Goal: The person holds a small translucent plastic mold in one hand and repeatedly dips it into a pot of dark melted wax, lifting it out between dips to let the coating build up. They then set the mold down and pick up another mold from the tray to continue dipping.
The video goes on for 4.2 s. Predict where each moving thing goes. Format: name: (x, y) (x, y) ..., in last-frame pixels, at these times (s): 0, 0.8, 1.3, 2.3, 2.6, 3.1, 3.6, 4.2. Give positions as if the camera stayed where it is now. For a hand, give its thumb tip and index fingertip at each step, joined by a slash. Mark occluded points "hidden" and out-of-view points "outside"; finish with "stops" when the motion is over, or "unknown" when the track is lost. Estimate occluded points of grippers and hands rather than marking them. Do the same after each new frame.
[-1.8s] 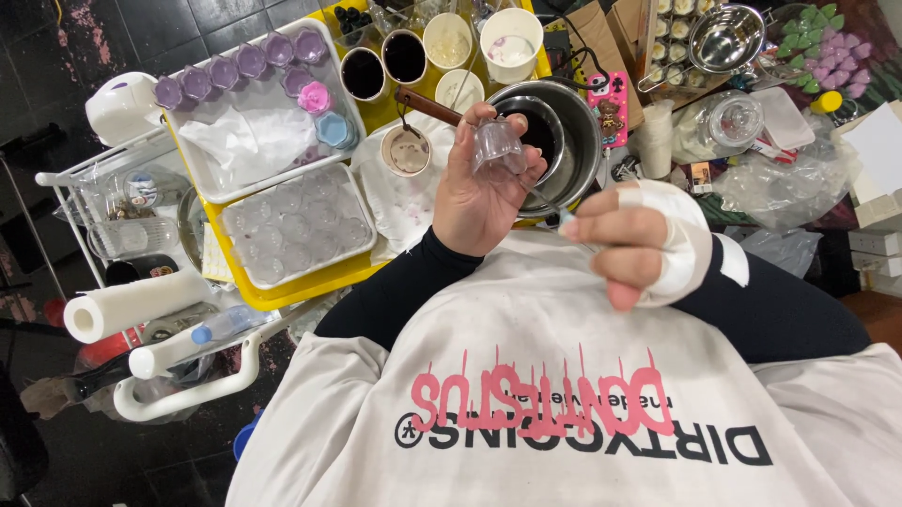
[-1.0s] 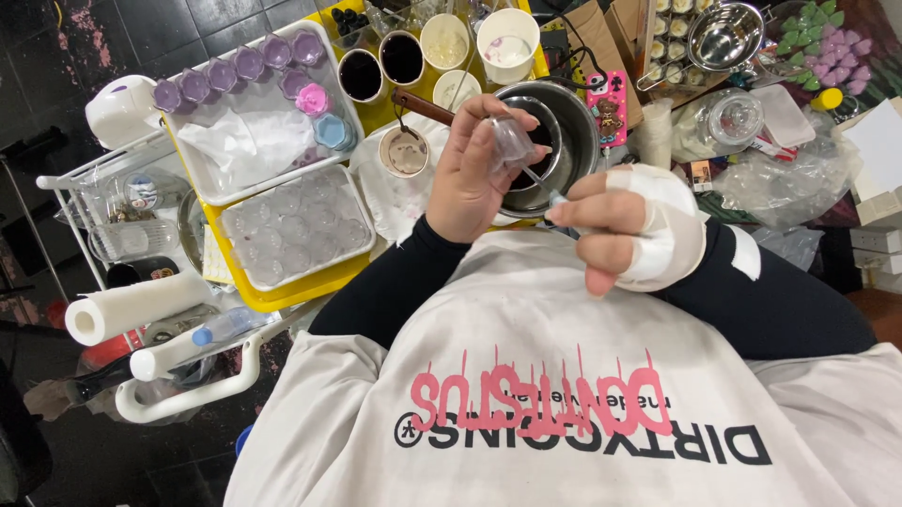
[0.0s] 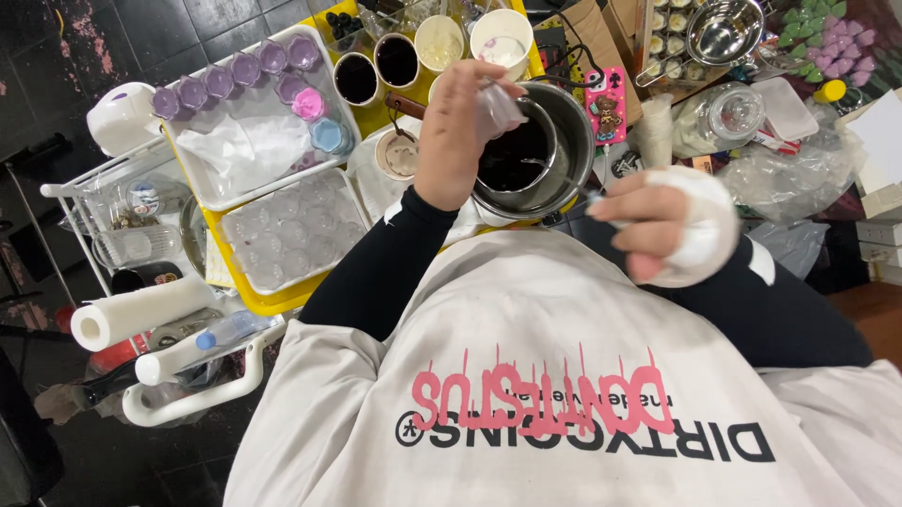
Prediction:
clear plastic mold: (498, 110) (502, 138) (501, 137) (506, 139) (507, 140) (505, 141) (488, 145) (491, 144)
thin metal spoon: (588, 199) (538, 193) (564, 201) (537, 200) (535, 187) (524, 203) (535, 208) (547, 183)
left hand: (473, 84)/(498, 77) (469, 104)/(497, 95) (469, 109)/(491, 112) (475, 110)/(494, 114) (474, 109)/(495, 115) (469, 111)/(497, 112) (433, 112)/(479, 117) (437, 110)/(484, 108)
right hand: (621, 268)/(625, 236) (595, 312)/(597, 260) (618, 307)/(612, 255) (581, 323)/(593, 269) (565, 298)/(582, 252) (556, 327)/(568, 281) (588, 320)/(595, 269) (597, 295)/(597, 245)

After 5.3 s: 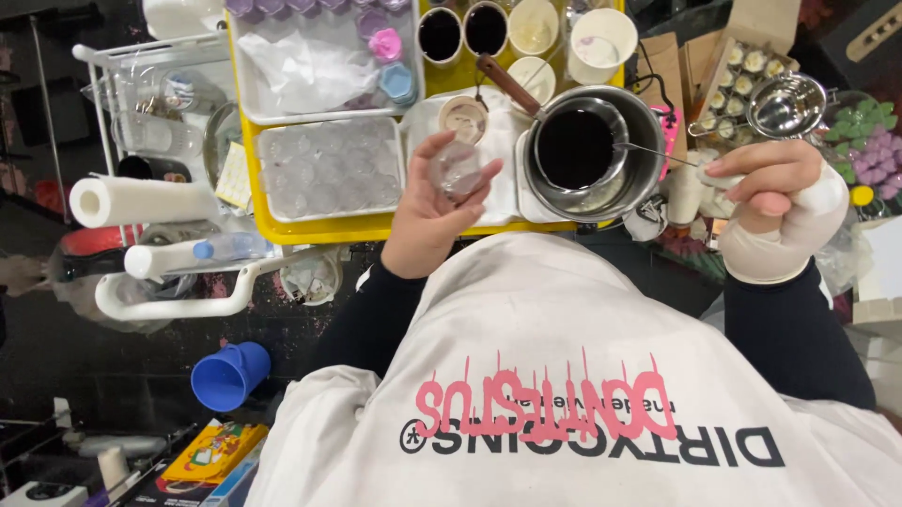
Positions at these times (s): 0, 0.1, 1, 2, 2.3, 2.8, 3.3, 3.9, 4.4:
clear plastic mold: (457, 168) (429, 173) (381, 166) (380, 161) (274, 165) hidden hidden hidden hidden
thin metal spoon: (665, 156) (664, 155) (647, 166) (644, 167) (643, 167) (641, 163) stops
purple hexagonal mold: (372, 23) (372, 23) (372, 23) (372, 23) (372, 23) (372, 23) (372, 23) (372, 23) (391, 37)
left hand: (477, 208)/(454, 133) (453, 201)/(425, 142) (412, 183)/(381, 150) (407, 170)/(373, 147) (300, 167)/(258, 156) (318, 161)/(259, 149) (405, 74)/(396, 20) (404, 67)/(404, 17) (399, 69)/(395, 20)
right hand: (758, 209)/(738, 194) (746, 186)/(732, 184) (710, 166)/(701, 180) (704, 166)/(697, 181) (710, 166)/(703, 181) (707, 165)/(701, 178) (717, 182)/(705, 190) (710, 173)/(698, 194) (722, 173)/(704, 186)

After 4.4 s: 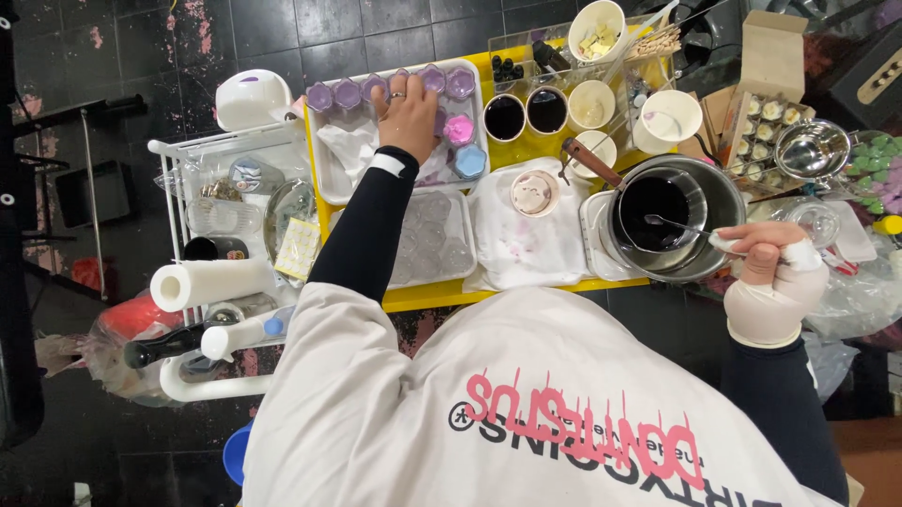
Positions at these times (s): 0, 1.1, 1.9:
thin metal spoon: (685, 227) (718, 226) (694, 223)
purple hexagonal mold: (438, 118) (603, 219) (579, 243)
left hand: (431, 134)/(430, 93) (522, 208)/(547, 184) (500, 201)/(545, 211)
right hand: (764, 245)/(743, 253) (788, 252)/(761, 245) (743, 232)/(730, 242)

